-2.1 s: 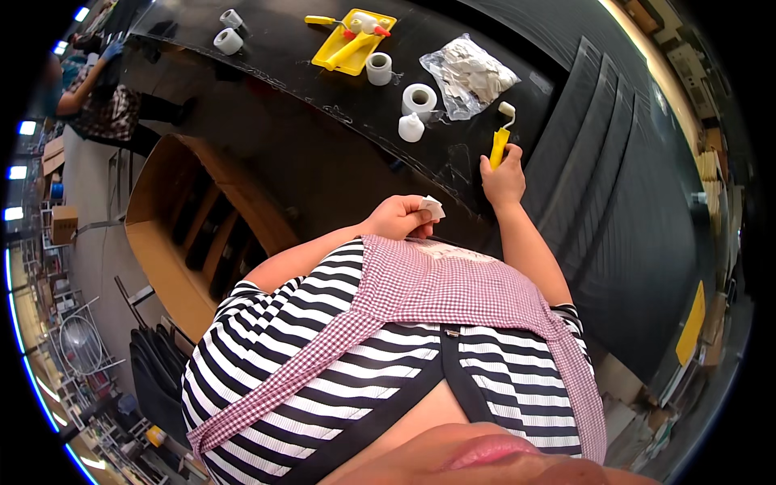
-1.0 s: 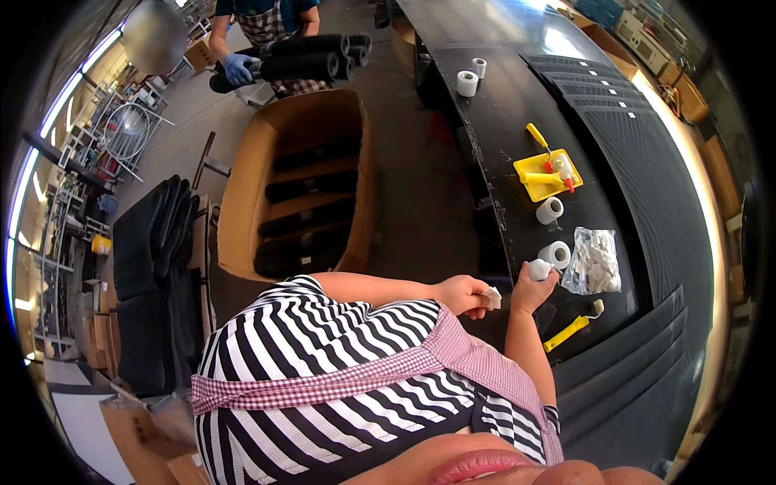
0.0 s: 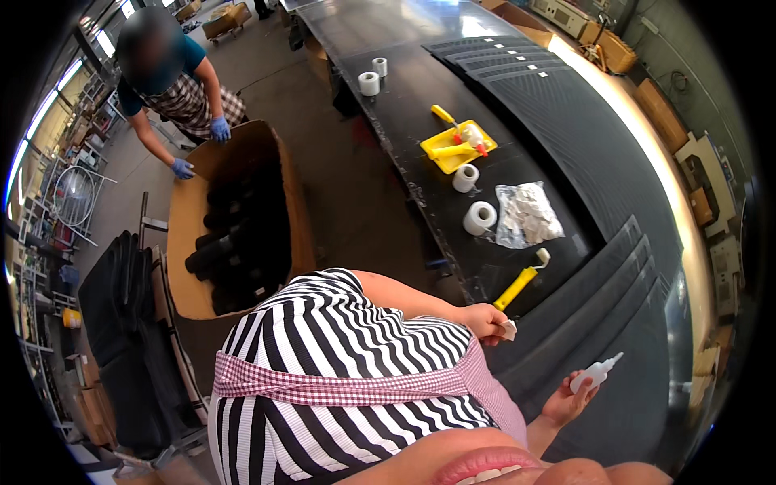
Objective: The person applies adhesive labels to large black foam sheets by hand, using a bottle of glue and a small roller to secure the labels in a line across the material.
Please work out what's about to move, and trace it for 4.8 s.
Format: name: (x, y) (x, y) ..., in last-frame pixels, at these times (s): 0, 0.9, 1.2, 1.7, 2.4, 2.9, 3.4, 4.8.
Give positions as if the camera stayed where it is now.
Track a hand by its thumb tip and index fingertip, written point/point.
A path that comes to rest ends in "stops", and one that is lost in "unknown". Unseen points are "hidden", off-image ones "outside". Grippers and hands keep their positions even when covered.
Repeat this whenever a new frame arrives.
white glue bottle: (593, 375) (617, 384) (623, 373) (634, 375) (626, 365) (629, 362) stops
stack of white labels: (508, 330) (518, 312) (518, 314) (515, 313) (515, 311) (514, 311) (515, 312) (528, 310)
left hand: (502, 333)/(504, 339) (516, 311)/(519, 311) (515, 312)/(519, 313) (512, 312)/(518, 313) (513, 310)/(516, 312) (511, 310)/(514, 312) (513, 311)/(516, 313) (521, 313)/(526, 310)
right hand: (590, 377)/(595, 369) (614, 386)/(610, 378) (629, 369)/(618, 366) (636, 366)/(629, 365) (619, 354)/(617, 355) (627, 352)/(620, 351) (625, 353)/(622, 352) (632, 350)/(628, 346)

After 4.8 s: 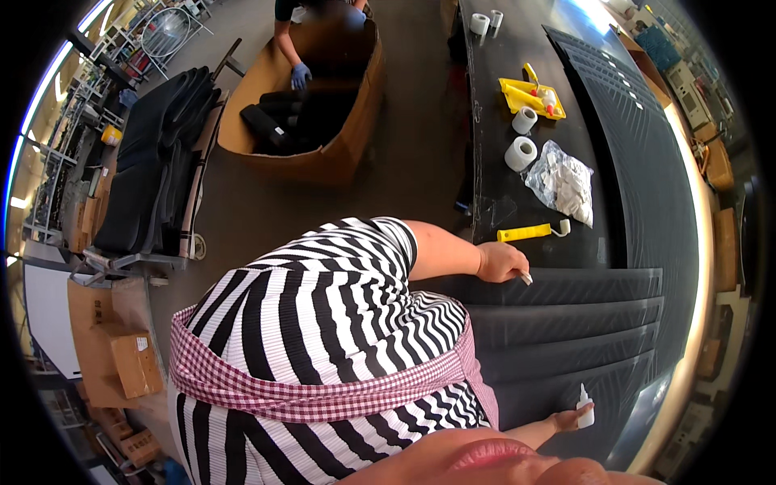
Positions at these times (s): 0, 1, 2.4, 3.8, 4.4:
stack of white labels: (525, 276) (516, 274) (512, 264) stops
left hand: (517, 276)/(523, 276) (510, 271)/(516, 275) (512, 262)/(513, 265) stops

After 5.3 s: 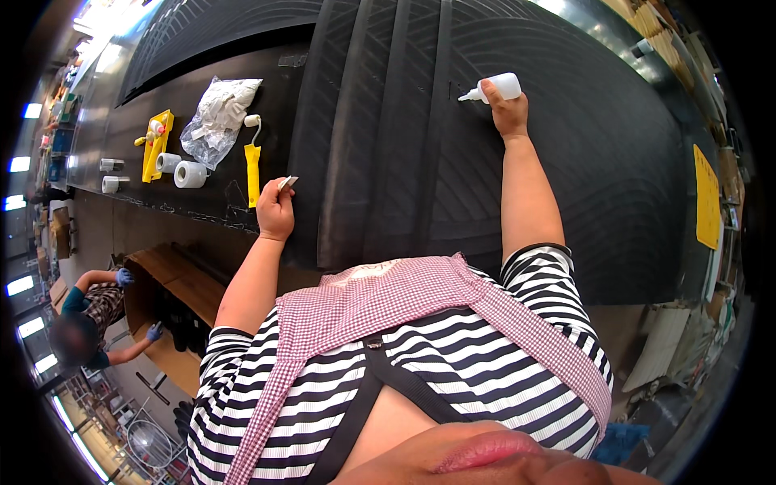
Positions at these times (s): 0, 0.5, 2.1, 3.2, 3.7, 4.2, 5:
white glue bottle: (496, 89) (490, 90) (492, 79) (504, 83) (543, 135) stops
stack of white labels: (287, 183) (287, 182) hidden (290, 183) (294, 176) (328, 145) (373, 151)
right hand: (484, 80)/(486, 84) (477, 83)/(481, 87) (481, 71)/(483, 76) (511, 72)/(498, 75) (555, 134)/(538, 136) (574, 150)/(543, 125) (435, 141)/(437, 137)

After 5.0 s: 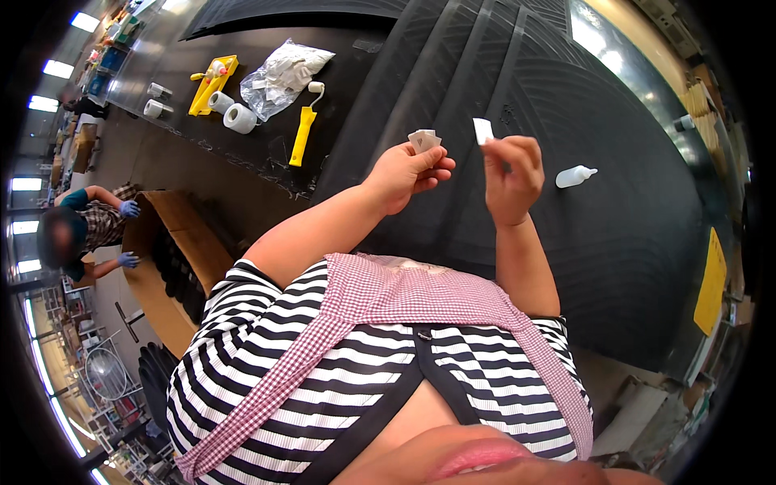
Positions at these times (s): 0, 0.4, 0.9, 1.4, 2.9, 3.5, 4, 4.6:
small yellow-handled roller: (304, 130) (304, 130) (304, 130) (304, 130) (310, 117) (455, 164) (503, 158) (509, 136)
stack of white labels: (424, 141) (441, 140) (386, 147) (360, 159) (322, 132) (430, 202) (388, 169) (389, 171)
single white label: (483, 131) (460, 147) (497, 148) (505, 118) (508, 113) stops
left hand: (441, 146)/(444, 150) (453, 153)/(457, 153) (396, 156)/(398, 153) (366, 158)/(369, 153) (327, 138)/(324, 133) (435, 209)/(440, 202) (390, 169)/(395, 166) (391, 171)/(395, 168)
right hand: (484, 145)/(488, 140) (466, 165)/(473, 154) (503, 144)/(506, 143) (510, 111)/(515, 113) (461, 172)/(464, 170) (449, 165)/(435, 164) (505, 154)/(512, 137) (511, 128)/(517, 116)

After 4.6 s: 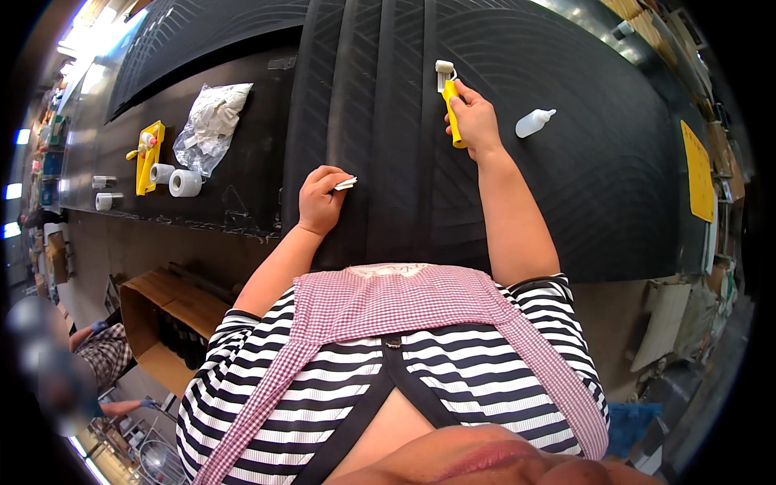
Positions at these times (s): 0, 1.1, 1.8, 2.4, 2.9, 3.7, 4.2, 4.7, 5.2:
small yellow-handled roller: (452, 104) (452, 135) (446, 142) (465, 174) (482, 147) (493, 117) stops
white glue bottle: (533, 122) (533, 122) (533, 122) (533, 122) (533, 122) (540, 114) (548, 115) (528, 102) (474, 109)
stack of white labels: (346, 184) (345, 184) (347, 183) (356, 176) stops
right hand: (451, 97)/(453, 82) (453, 137)/(456, 113) (451, 142)/(456, 119) (477, 147)/(479, 138) (484, 125)/(504, 116) (521, 106)/(544, 107) (533, 109)/(542, 108) (534, 104)/(519, 99) (488, 110)/(471, 95)

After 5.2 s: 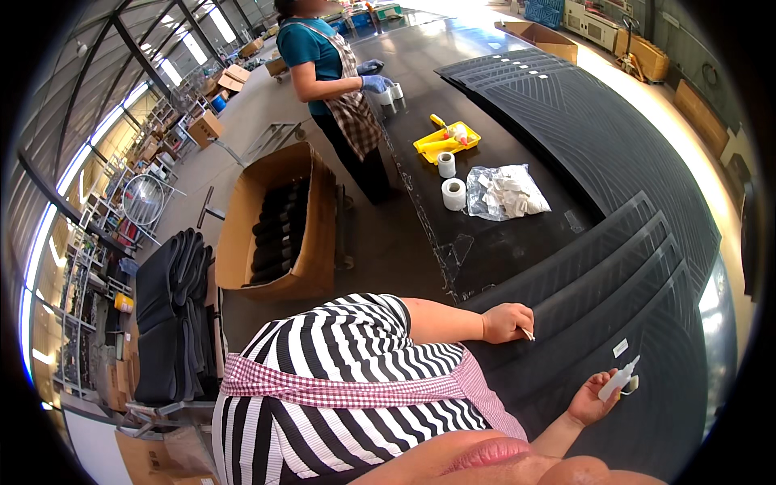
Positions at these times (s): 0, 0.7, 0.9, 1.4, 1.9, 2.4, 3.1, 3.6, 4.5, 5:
white glue bottle: (617, 381) (626, 400) (632, 401) (638, 391) (638, 383) (643, 366) (632, 332) (630, 327) (625, 332) (633, 335)
right hand: (618, 389)/(621, 371) (628, 410)/(634, 394) (631, 410)/(634, 393) (642, 398)/(643, 383) (642, 395)/(639, 383) (649, 359)/(641, 358) (628, 322)/(630, 327) (625, 318)/(627, 324) (620, 323)/(622, 326) (630, 325)/(631, 332)

